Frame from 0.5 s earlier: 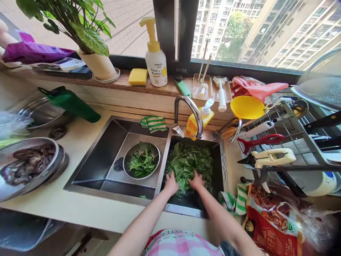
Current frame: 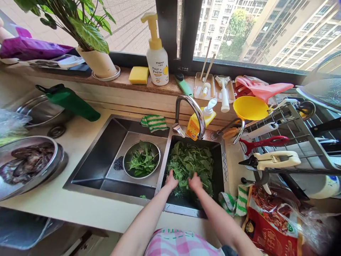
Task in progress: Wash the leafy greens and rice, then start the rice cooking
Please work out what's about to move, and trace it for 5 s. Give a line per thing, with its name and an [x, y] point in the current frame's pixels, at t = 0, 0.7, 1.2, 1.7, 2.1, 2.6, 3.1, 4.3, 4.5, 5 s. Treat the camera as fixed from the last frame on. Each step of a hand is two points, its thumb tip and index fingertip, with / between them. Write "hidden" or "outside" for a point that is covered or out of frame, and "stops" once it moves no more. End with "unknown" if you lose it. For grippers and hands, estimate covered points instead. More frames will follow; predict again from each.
bunch of leafy greens: [184, 174] [185, 177] [187, 175] [189, 173] [192, 162] [189, 177] hidden [179, 176] [169, 175] [133, 157]
left hand: [179, 181]/[176, 172] [184, 175]/[183, 174] [186, 196]/[187, 185] [181, 192]/[184, 187] [178, 191]/[182, 186] [177, 193]/[180, 188] [178, 192]/[181, 188] [187, 181]/[187, 175] [173, 177]/[173, 169] [140, 152]/[137, 154]
right hand: [191, 179]/[194, 174] [185, 184]/[185, 181] [182, 178]/[190, 166] [191, 178]/[191, 172] [194, 167]/[195, 161] [194, 182]/[193, 173] unknown

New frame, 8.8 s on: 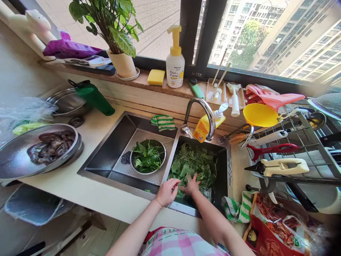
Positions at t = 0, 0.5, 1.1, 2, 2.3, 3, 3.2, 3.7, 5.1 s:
bunch of leafy greens: hidden [209, 170] [204, 179] [148, 153] [147, 153] [147, 156] stops
left hand: [176, 187]/[181, 183] [177, 188]/[181, 184] [191, 184]/[187, 177] [138, 146]/[147, 146] [148, 148]/[140, 147] [180, 184]/[184, 182] [180, 188]/[185, 186] [181, 189]/[185, 186] [181, 191]/[185, 190]
right hand: [182, 186]/[190, 174] [205, 169]/[205, 162] [209, 173]/[210, 173] [185, 169]/[182, 166] [185, 187]/[178, 168] [196, 179]/[194, 176] [187, 191]/[185, 185] [188, 187]/[188, 181] [195, 179]/[194, 176]

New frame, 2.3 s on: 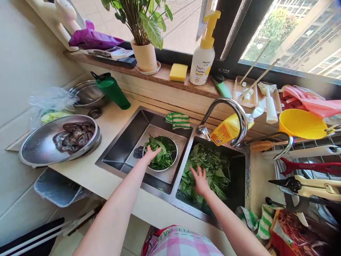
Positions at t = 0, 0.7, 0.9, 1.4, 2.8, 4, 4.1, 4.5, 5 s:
bunch of leafy greens: hidden hidden hidden hidden [206, 177] [215, 186] [212, 186] [199, 185] [195, 173]
left hand: [163, 147]/[154, 144] [196, 188]/[199, 187] [194, 192]/[199, 190] [195, 194]/[199, 191] [195, 196]/[198, 195] [199, 168]/[214, 174] [201, 172]/[214, 179] [203, 179]/[208, 177] [190, 159]/[194, 158]
right hand: [197, 190]/[190, 170] [208, 184]/[206, 179] [199, 195]/[196, 188] [199, 190]/[199, 184] [207, 183]/[205, 180] [223, 179]/[219, 174] [216, 176]/[216, 169] [201, 191]/[204, 172] [224, 187]/[223, 174]

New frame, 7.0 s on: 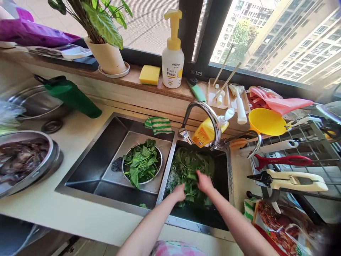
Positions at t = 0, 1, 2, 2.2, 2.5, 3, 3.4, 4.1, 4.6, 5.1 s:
left hand: [189, 198]/[189, 190] [144, 151]/[147, 150] [146, 170]/[144, 156] [156, 179]/[158, 170] [153, 173]/[154, 168] [147, 148]/[148, 146] [146, 161]/[147, 154] [184, 186]/[184, 179] [184, 200]/[181, 178] [183, 191]/[183, 181]
right hand: [199, 184]/[196, 172] [201, 174]/[201, 171] [199, 181]/[194, 175] [195, 184]/[195, 171] [204, 185]/[199, 176] [195, 175]/[190, 163] [185, 188]/[182, 177] [194, 178]/[195, 173] [193, 197]/[198, 182] [198, 180]/[197, 175]

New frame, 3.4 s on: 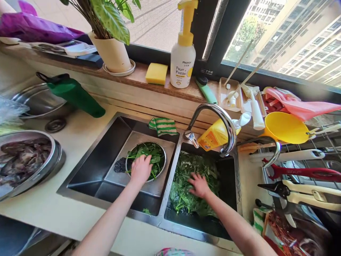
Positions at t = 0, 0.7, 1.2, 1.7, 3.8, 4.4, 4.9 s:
bunch of leafy greens: hidden [193, 189] [194, 190] [193, 186] [211, 181] [228, 178] [249, 182]
left hand: [150, 164]/[150, 156] [188, 190]/[188, 182] [189, 205]/[185, 182] [188, 196]/[188, 186] [183, 215]/[189, 208] [183, 215]/[188, 202] [183, 218]/[188, 204]
right hand: [189, 192]/[186, 181] [198, 182]/[199, 176] [197, 202]/[202, 186] [203, 184]/[202, 179] [219, 185]/[217, 178] [243, 175]/[242, 165] [256, 174]/[256, 161]

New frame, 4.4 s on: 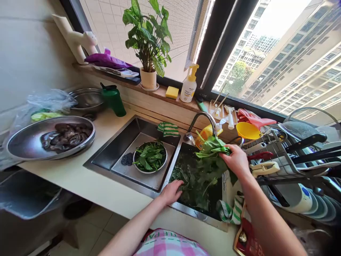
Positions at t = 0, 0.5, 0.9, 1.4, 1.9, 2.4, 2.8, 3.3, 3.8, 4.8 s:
bunch of leafy greens: [213, 155] [223, 152] [201, 131] [144, 136] [148, 153] [152, 157] [150, 155] stops
left hand: [181, 192]/[185, 184] [180, 193]/[184, 184] [168, 188]/[173, 179] [138, 177]/[142, 170] [142, 162]/[146, 151] [147, 168]/[150, 155] [146, 166]/[148, 155] [142, 168]/[144, 159] [152, 160]/[153, 155] [185, 185]/[187, 181]
right hand: [221, 151]/[221, 147] [226, 145]/[227, 140] [201, 119]/[203, 115] [151, 128]/[151, 123] [150, 165]/[151, 154] unknown

